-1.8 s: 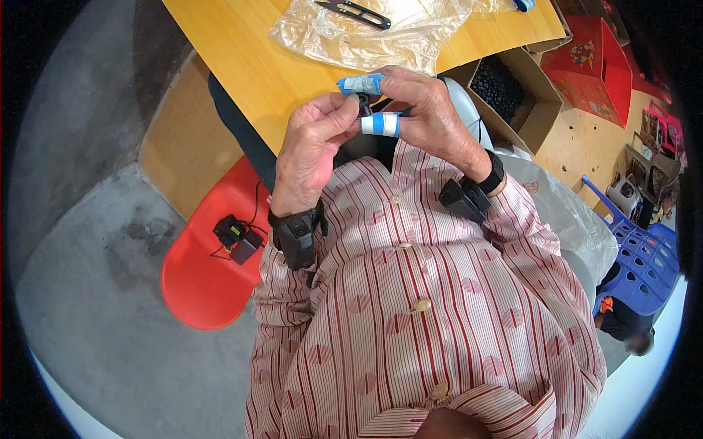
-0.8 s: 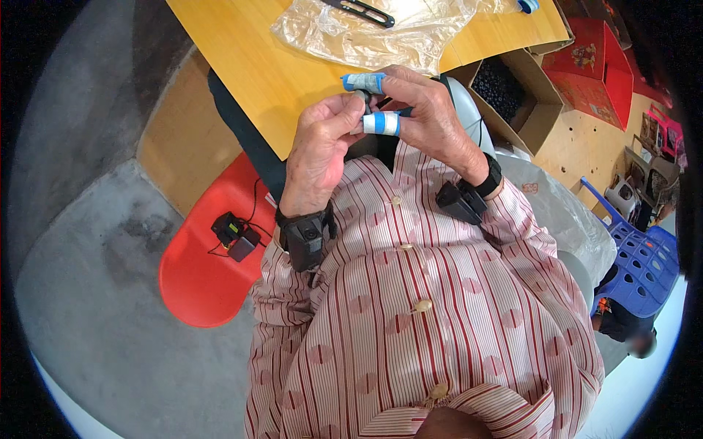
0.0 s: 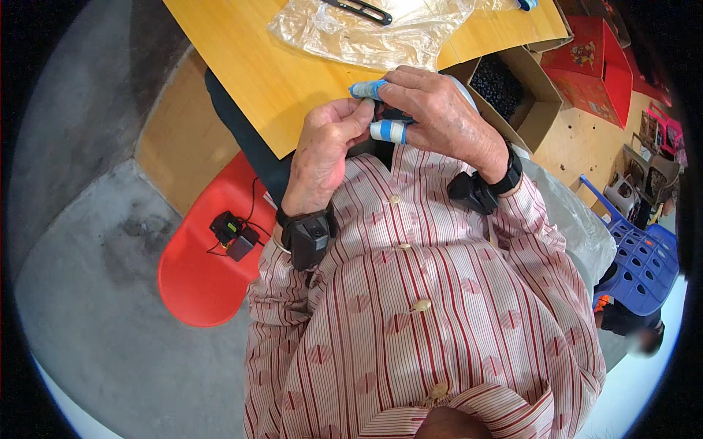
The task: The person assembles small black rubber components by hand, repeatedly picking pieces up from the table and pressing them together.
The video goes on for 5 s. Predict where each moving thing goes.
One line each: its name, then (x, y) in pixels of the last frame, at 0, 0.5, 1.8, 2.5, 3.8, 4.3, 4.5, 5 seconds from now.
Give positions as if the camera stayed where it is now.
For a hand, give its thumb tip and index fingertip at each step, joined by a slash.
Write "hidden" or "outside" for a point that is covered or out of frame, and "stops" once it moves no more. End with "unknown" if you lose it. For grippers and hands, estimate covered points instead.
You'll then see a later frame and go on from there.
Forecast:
black rubber wheel assembly: (376, 109) (374, 107) (326, 71) (346, 69) (350, 76) (355, 82) (357, 86) (367, 89)
left hand: (368, 101)/(376, 110) (366, 104)/(372, 110) (325, 70)/(335, 70) (349, 72)/(357, 71) (337, 71)/(352, 70) (342, 78)/(360, 80) (346, 81)/(363, 87) (361, 84)/(373, 89)
right hand: (384, 126)/(384, 104) (380, 127)/(382, 103) (346, 119)/(357, 101) (347, 121)/(343, 108) (370, 104)/(374, 76) (379, 102)/(385, 71) (384, 104)/(382, 67) (384, 104)/(377, 77)

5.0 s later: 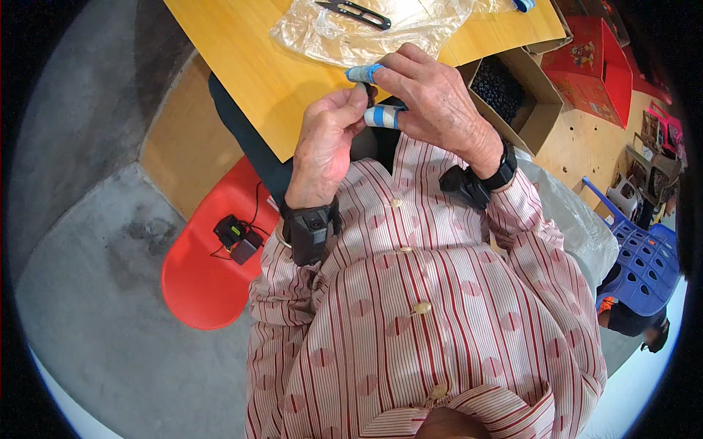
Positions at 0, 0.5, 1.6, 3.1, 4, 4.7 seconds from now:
black rubber wheel assembly: (366, 93) (374, 101) (371, 108) (375, 114) (370, 120) (368, 130)
left hand: (360, 88)/(372, 93) (370, 95)/(379, 103) (355, 99)/(371, 110) (368, 104)/(373, 114) (379, 150)/(351, 89) (385, 165)/(365, 99)
right hand: (383, 108)/(376, 81) (380, 116)/(376, 88) (369, 134)/(372, 95) (371, 133)/(384, 107) (364, 145)/(370, 114) (364, 160)/(367, 124)

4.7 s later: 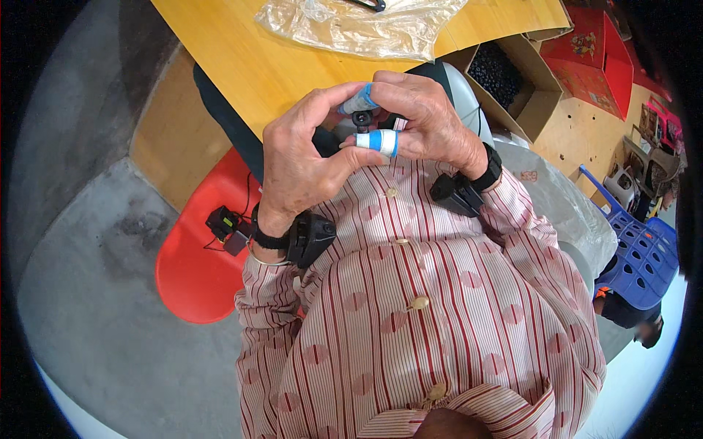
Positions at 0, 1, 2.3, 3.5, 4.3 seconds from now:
left hand: (380, 156)/(359, 86) (361, 111)/(350, 85) (396, 168)/(370, 81) (388, 158)/(370, 91) (388, 158)/(376, 93)
right hand: (358, 151)/(360, 112) (365, 130)/(363, 97) (362, 142)/(364, 114) (362, 151)/(367, 118) (367, 147)/(368, 119)

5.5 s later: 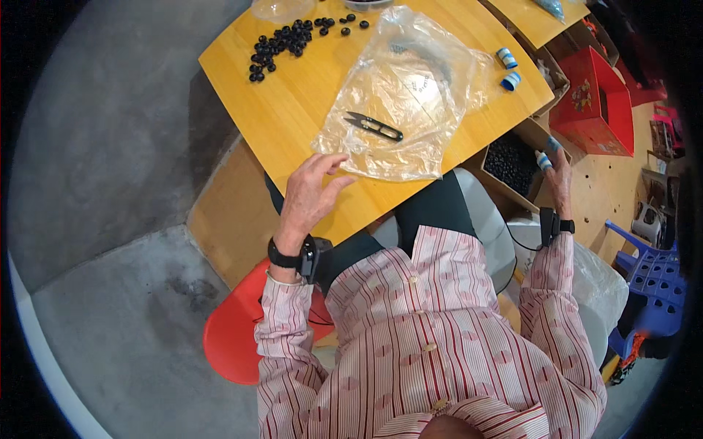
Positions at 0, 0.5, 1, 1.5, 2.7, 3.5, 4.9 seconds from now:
black rubber ring: hidden hidden (300, 50) (323, 84) (375, 145) (381, 150) (380, 148)
left hand: (347, 180)/(343, 157) (296, 73)/(289, 66) (301, 57)/(296, 45) (327, 87)/(321, 82) (379, 152)/(372, 140) (386, 154)/(378, 149) (379, 155)/(377, 144)
right hand: (541, 154)/(547, 143) (528, 176)/(528, 165) (517, 179)/(524, 172) (503, 166)/(503, 158) (421, 91)/(416, 83) (388, 144)/(378, 125) (376, 127)/(364, 115)

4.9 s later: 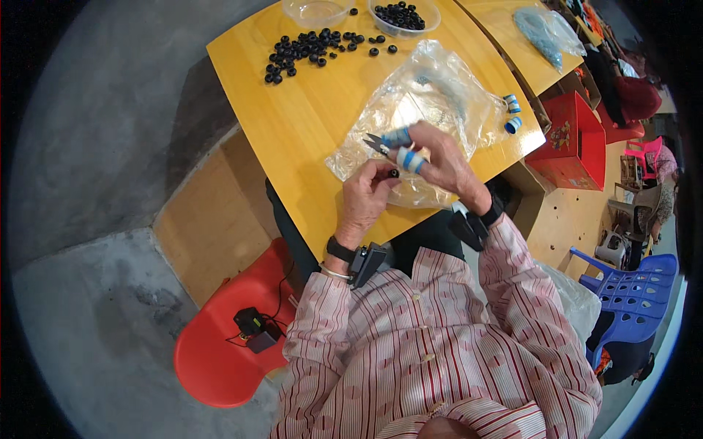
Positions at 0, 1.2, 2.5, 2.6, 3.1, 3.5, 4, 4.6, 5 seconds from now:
black rubber ring: (393, 172) (398, 177) (417, 217) (420, 217) (425, 219) (425, 222) (426, 231) stops
small black insert piece: hidden hidden (431, 213) (433, 214) (436, 217) (436, 223) (434, 231) (430, 230) (425, 236)
left hand: (391, 179)/(390, 169) (401, 183)/(397, 174) (421, 221)/(413, 212) (423, 222)/(415, 213) (427, 225)/(420, 214) (426, 228)/(422, 218) (424, 233)/(426, 224) (417, 235)/(421, 225) (416, 229)/(417, 220)
right hand: (400, 153)/(389, 138) (360, 58)/(353, 48) (440, 220)/(435, 189) (442, 219)/(435, 192) (446, 221)/(441, 195) (445, 227)/(443, 202) (439, 241)/(437, 200) (433, 241)/(435, 204) (431, 241)/(436, 217)

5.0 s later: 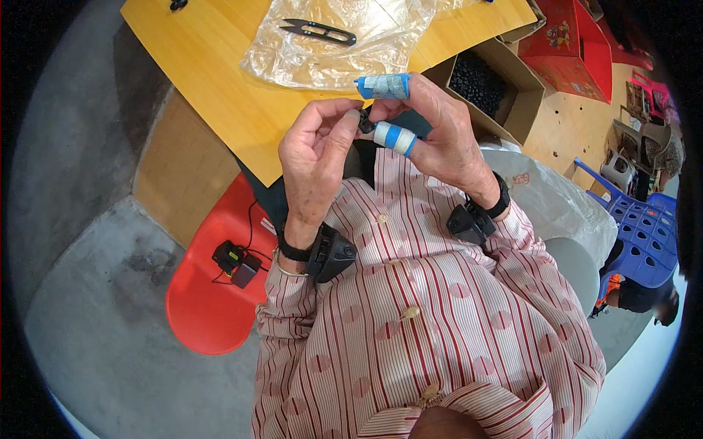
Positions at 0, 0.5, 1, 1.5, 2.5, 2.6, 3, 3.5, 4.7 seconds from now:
black rubber ring: (364, 122) (363, 122) (353, 115) (350, 115) (358, 127) (357, 126) (359, 124) (365, 132) (371, 136)
left hand: (353, 118)/(355, 106) (356, 121)/(357, 101) (355, 121)/(354, 101) (352, 120)/(350, 100) (359, 131)/(346, 99) (359, 130)/(347, 98) (360, 130)/(351, 101) (356, 130)/(354, 101) (363, 132)/(360, 109)
right hand: (380, 131)/(379, 97) (378, 134)/(373, 101) (377, 130)/(381, 107) (367, 143)/(382, 108) (365, 144)/(364, 116) (365, 145)/(363, 117) (367, 148)/(372, 123) (368, 151)/(371, 125) (369, 156)/(374, 127)

